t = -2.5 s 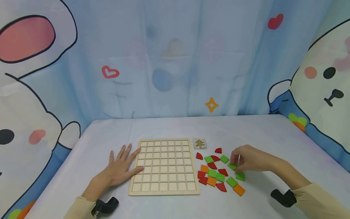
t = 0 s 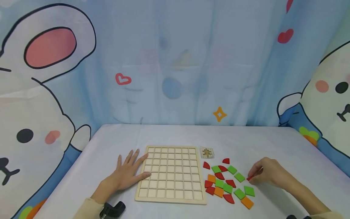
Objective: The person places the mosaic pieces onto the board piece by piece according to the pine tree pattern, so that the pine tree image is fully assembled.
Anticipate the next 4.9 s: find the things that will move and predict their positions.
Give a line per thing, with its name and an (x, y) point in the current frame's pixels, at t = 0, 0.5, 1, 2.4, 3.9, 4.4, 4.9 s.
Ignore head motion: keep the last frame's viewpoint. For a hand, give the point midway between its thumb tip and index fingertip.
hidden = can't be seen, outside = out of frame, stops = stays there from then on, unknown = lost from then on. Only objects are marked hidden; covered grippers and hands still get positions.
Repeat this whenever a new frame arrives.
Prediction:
red triangle tile: (249, 178) (227, 166) (206, 154) (171, 150) stops

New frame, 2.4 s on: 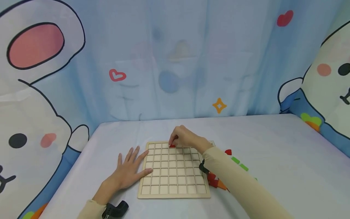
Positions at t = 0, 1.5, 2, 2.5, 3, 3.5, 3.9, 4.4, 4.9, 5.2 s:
right hand: (181, 144) (181, 143) (185, 152) (207, 186) (235, 182) (242, 185) (244, 190) (242, 191) (239, 189) (239, 188)

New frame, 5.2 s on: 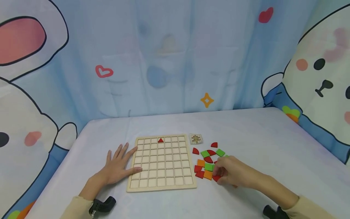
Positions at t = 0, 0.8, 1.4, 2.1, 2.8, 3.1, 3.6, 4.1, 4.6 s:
red quarter-circle tile: (217, 178) (215, 178) (212, 176) (171, 159) (160, 146) (155, 145) stops
right hand: (223, 178) (221, 177) (217, 177) (181, 159) (170, 143) (165, 142) stops

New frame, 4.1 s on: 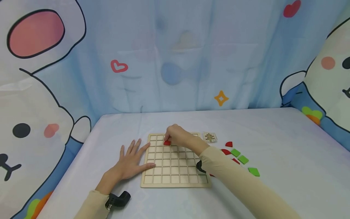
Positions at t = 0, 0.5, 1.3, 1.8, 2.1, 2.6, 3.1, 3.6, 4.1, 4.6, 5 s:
green square tile: (233, 169) (233, 169) (233, 169) (233, 169) (233, 169) (231, 169) (231, 168) (232, 168) (232, 168) (221, 159) (198, 150)
right hand: (176, 140) (177, 141) (204, 150) (237, 168) (240, 172) (236, 170) (236, 167) (236, 168) (238, 168) (226, 157) (206, 149)

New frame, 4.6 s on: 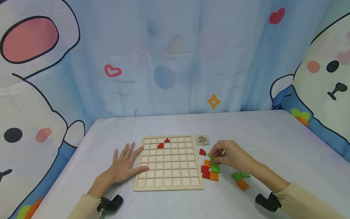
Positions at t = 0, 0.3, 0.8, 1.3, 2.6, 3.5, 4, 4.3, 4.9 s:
green square tile: (213, 160) (191, 152) (172, 145) (167, 145) stops
right hand: (218, 158) (198, 151) (180, 142) (176, 142) (176, 142) (188, 154) (209, 178) (213, 181) (212, 176)

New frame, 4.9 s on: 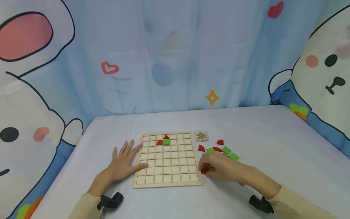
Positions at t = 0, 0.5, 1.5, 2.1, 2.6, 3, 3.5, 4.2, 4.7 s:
red quarter-circle tile: (205, 171) (205, 171) (206, 170) (207, 168) (202, 162) (191, 147) (178, 141) (174, 142) (174, 142)
orange square tile: (212, 170) (214, 173) (217, 178) stops
right hand: (211, 172) (212, 171) (213, 172) (212, 170) (208, 163) (198, 147) (185, 138) (181, 139) (181, 139)

